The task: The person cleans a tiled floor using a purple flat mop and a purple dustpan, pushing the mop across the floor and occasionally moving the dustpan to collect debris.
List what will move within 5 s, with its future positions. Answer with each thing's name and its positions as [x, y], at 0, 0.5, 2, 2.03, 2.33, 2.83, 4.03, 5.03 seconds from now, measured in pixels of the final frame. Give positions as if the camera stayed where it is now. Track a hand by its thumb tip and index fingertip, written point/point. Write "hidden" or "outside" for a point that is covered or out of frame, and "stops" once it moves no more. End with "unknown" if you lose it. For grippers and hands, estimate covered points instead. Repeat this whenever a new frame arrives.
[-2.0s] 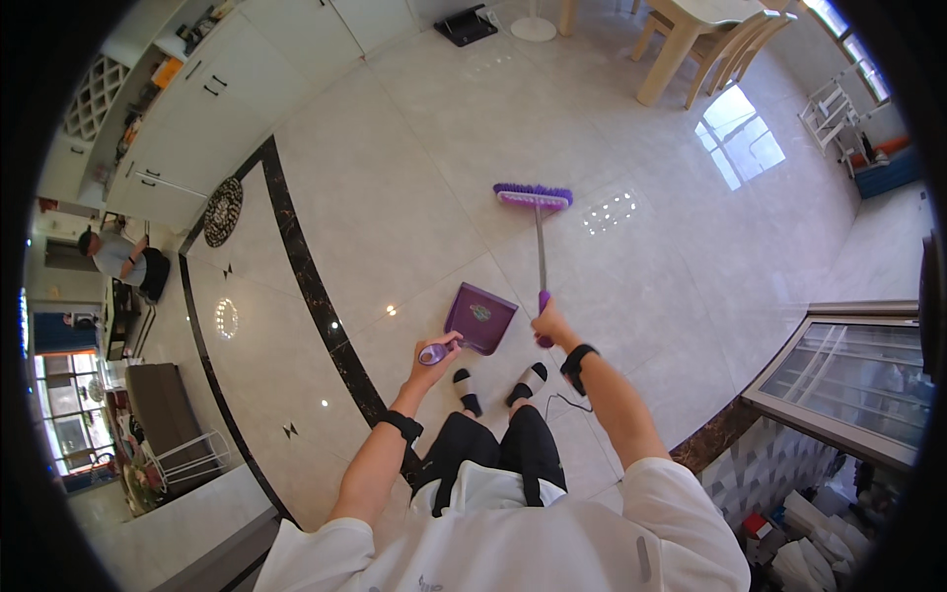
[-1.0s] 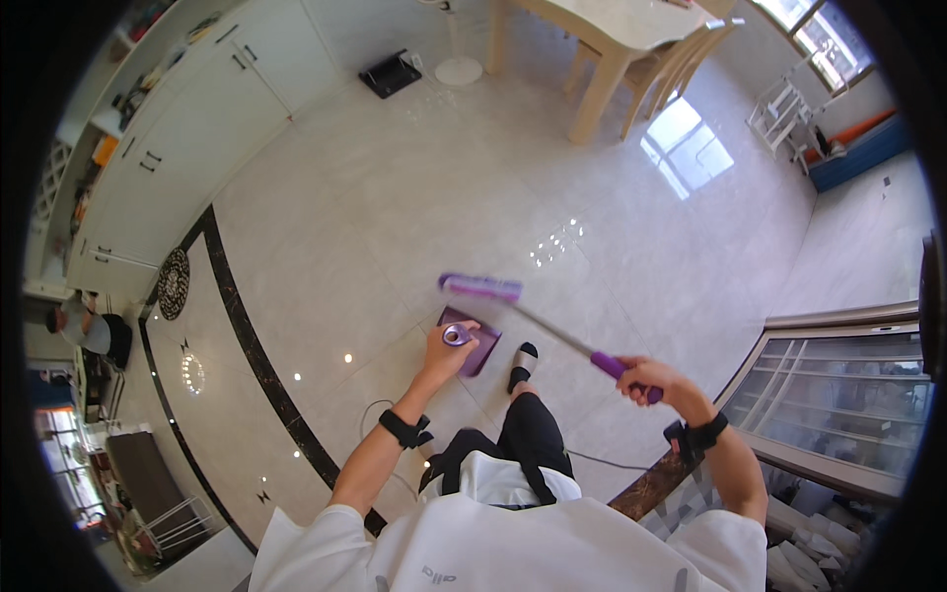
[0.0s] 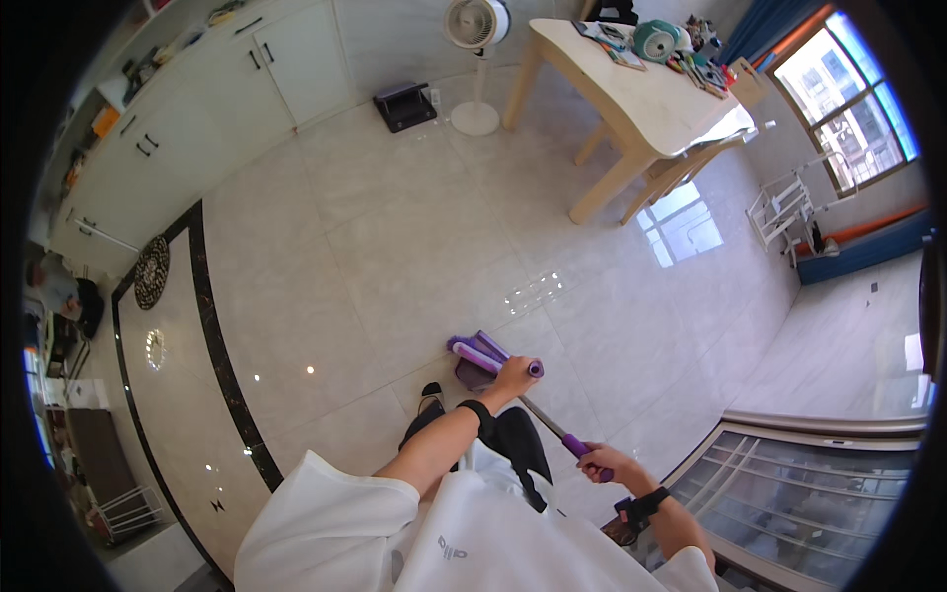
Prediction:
purple flat mop (broom): [482, 360] [502, 217] [331, 144] [322, 142] [278, 150] [327, 181] [156, 262] [127, 335]
purple long-handled dustpan: [476, 370] [467, 266] [346, 202] [343, 200] [342, 180] [343, 178] [178, 283] [147, 347]
left hand: [537, 373]/[535, 369] [474, 234]/[472, 225] [360, 164]/[350, 165] [355, 165]/[345, 166] [355, 168]/[346, 171] [344, 173]/[336, 174] [184, 280]/[179, 282] [135, 349]/[132, 350]
right hand: [579, 464]/[576, 452] [604, 295]/[596, 286] [431, 72]/[417, 83] [418, 71]/[405, 82] [353, 124]/[344, 127] [427, 101]/[412, 115] [196, 230]/[197, 230] [120, 254]/[122, 253]

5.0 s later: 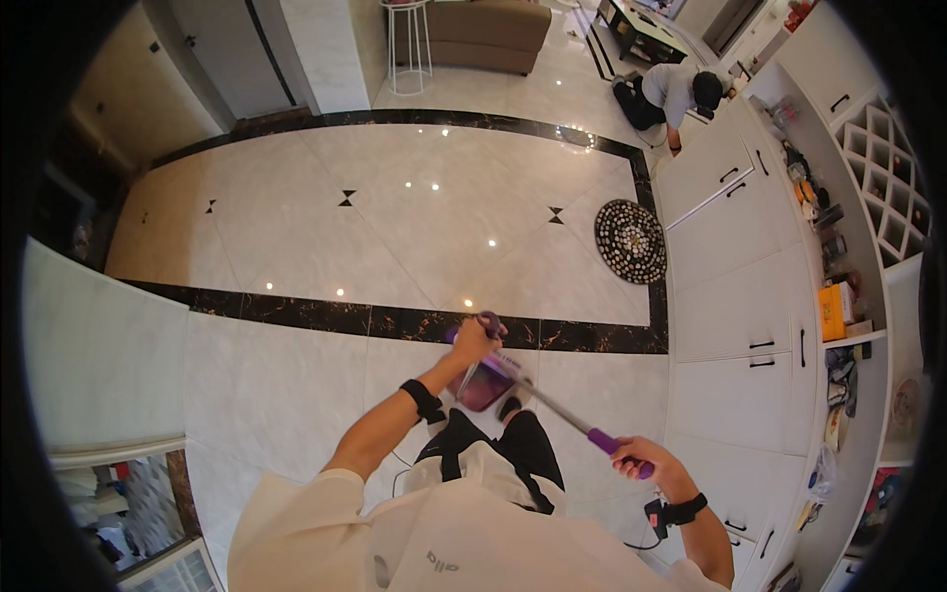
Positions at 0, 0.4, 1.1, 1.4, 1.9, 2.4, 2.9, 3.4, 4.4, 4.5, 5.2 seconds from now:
purple flat mop (broom): [511, 376] [590, 187] [527, 137] [501, 91] [503, 44] [489, 67] [515, 35] [570, 46] [541, 11] [565, 14] [592, 28]
purple long-handled dustpan: [482, 383] [516, 214] [513, 154] [493, 116] [483, 79] [486, 78] [501, 59] [516, 36] [520, 18] [538, 18] [578, 28]
left hand: [499, 340]/[502, 331] [503, 204]/[507, 196] [504, 147]/[510, 144] [485, 114]/[488, 111] [469, 84]/[470, 81] [468, 77]/[467, 76] [480, 48]/[481, 47] [495, 27]/[498, 27] [520, 15]/[524, 15] [538, 16]/[541, 15] [577, 30]/[580, 29]
right hand: [612, 457]/[616, 451] [626, 267]/[629, 267] [563, 194]/[566, 196] [574, 109]/[576, 114] [531, 73]/[531, 76] [535, 96]/[536, 101] [580, 51]/[578, 58] [563, 65]/[567, 69] [565, 20]/[567, 24] [582, 25]/[584, 28] [589, 36]/[590, 38]

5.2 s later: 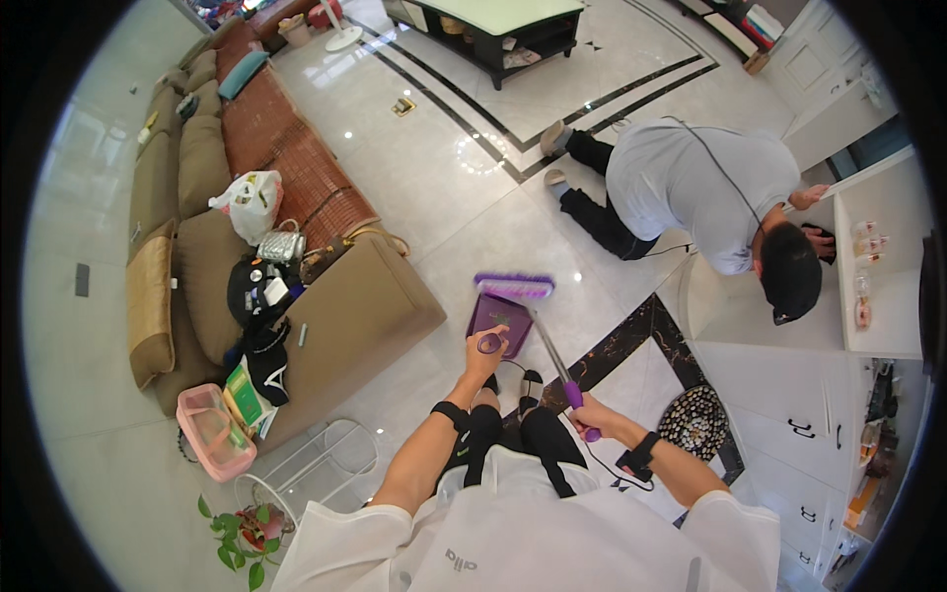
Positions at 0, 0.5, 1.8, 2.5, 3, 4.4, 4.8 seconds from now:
purple flat mop (broom): [521, 293] [494, 280] [481, 149] [548, 6] [604, 19] outside [640, 33]
purple long-handled dustpan: [499, 324] [484, 308] [460, 169] [511, 46] [518, 32] [578, 12] [591, 17]
left hand: [505, 342]/[506, 329] [491, 272]/[490, 258] [487, 152]/[489, 147] [505, 45]/[508, 41] [505, 35]/[510, 33] [568, 10]/[572, 9] [582, 17]/[587, 16]
right hand: [570, 421]/[571, 416] [605, 353]/[608, 342] [548, 167]/[558, 166] [626, 38]/[630, 42] [599, 51]/[602, 51] [620, 15]/[622, 18] [598, 48]/[610, 59]

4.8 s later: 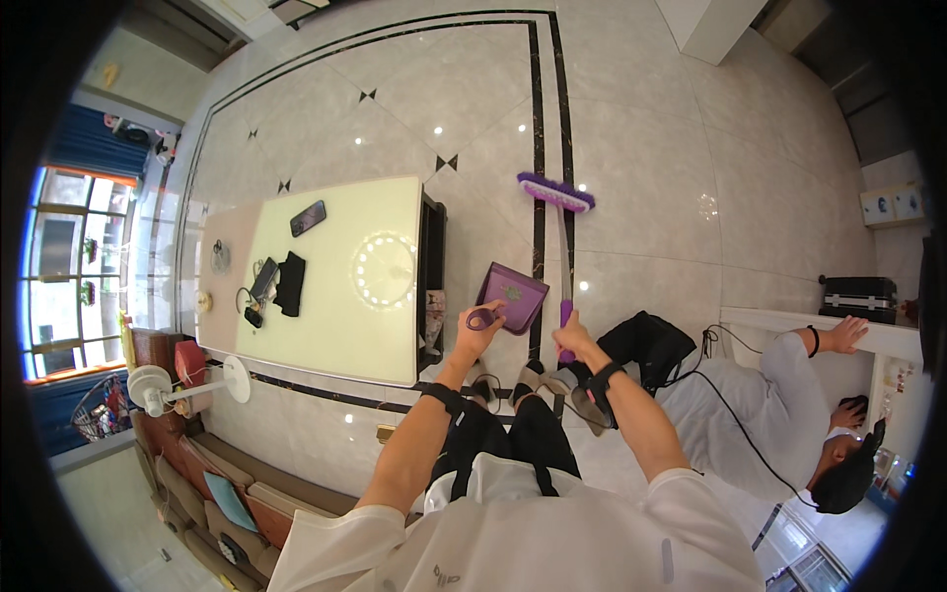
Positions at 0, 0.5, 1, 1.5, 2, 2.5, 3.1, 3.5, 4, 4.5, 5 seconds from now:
purple flat mop (broom): [558, 200] [491, 303] [502, 127] [563, 14] [530, 45] [518, 47] [573, 49] [584, 47] [606, 39] [668, 35] [650, 25]
purple long-handled dustpan: [509, 299] [474, 277] [484, 159] [518, 86] [510, 69] [495, 61] [518, 58] [525, 67] stops
left hand: [503, 320]/[503, 305] [507, 271]/[509, 257] [490, 167]/[488, 154] [512, 93]/[509, 88] [518, 72]/[516, 69] [498, 71]/[497, 66] [499, 82]/[497, 78] [496, 85]/[493, 84] [496, 86]/[494, 84] [492, 88]/[491, 85] [492, 97]/[490, 92]
right hand: [558, 335]/[572, 315] [592, 377]/[592, 364] [643, 209]/[633, 199] [599, 64]/[600, 63] [608, 106]/[604, 109] [643, 64]/[636, 74] [701, 71]/[689, 77] [705, 85]/[690, 88] [748, 70]/[734, 76] [752, 66]/[748, 71] [738, 51]/[741, 55]

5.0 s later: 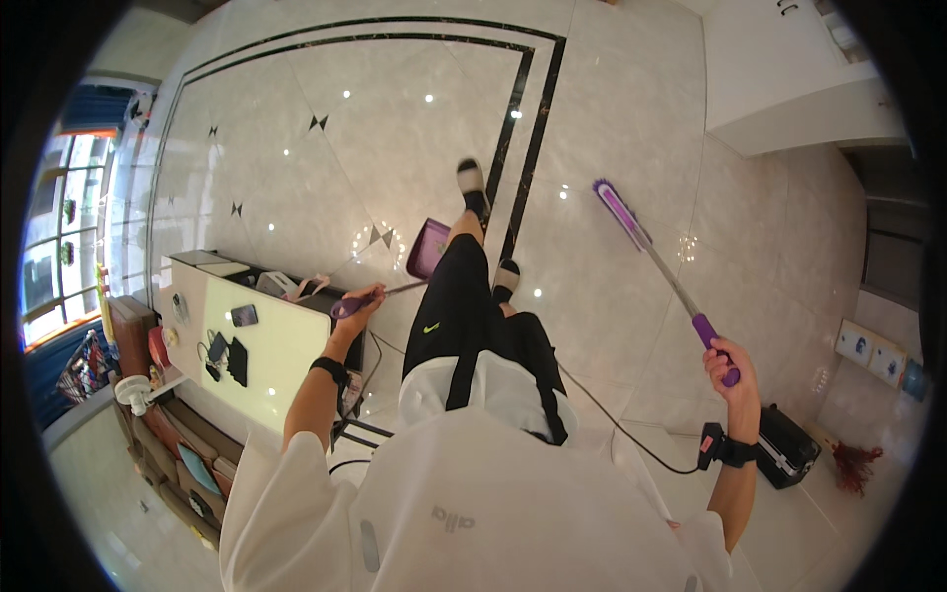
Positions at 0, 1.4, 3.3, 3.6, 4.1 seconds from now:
purple flat mop (broom): [629, 223] [435, 280] [461, 56] [454, 21] outside
purple long-handled dustpan: [429, 250] [412, 273] [431, 106] [431, 62] [436, 22]
left hand: [381, 300]/[383, 288] [394, 281]/[395, 265] [411, 96]/[410, 83] [412, 64]/[410, 53] [432, 26]/[429, 21]
right hand: [715, 340]/[718, 338] [585, 373]/[589, 362] [612, 105]/[604, 102] [605, 29]/[606, 31] outside

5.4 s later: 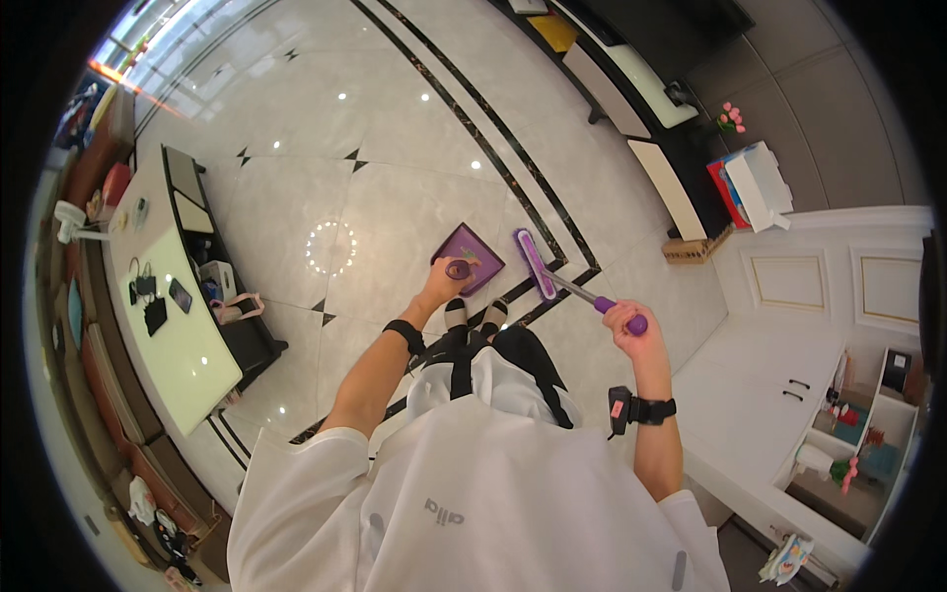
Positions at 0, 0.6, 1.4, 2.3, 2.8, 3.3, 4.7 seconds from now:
purple flat mop (broom): [539, 266] [585, 279] [613, 270] [631, 270] [650, 277] [657, 266] [583, 236]
purple long-handled dustpan: [468, 259] [480, 253] [511, 236] [512, 243] [513, 248] [540, 244] [531, 252]
left hand: [473, 279]/[477, 266] [478, 268]/[482, 257] [474, 266]/[478, 258] [466, 278]/[470, 269] [481, 270]/[487, 258] [525, 272]/[533, 260] [528, 263]/[533, 252]
right hand: [622, 298]/[621, 306] [653, 306]/[651, 313] [706, 293]/[677, 303] [747, 349]/[738, 351] [754, 359]/[733, 357] [746, 349]/[743, 357] [687, 397]/[668, 385]

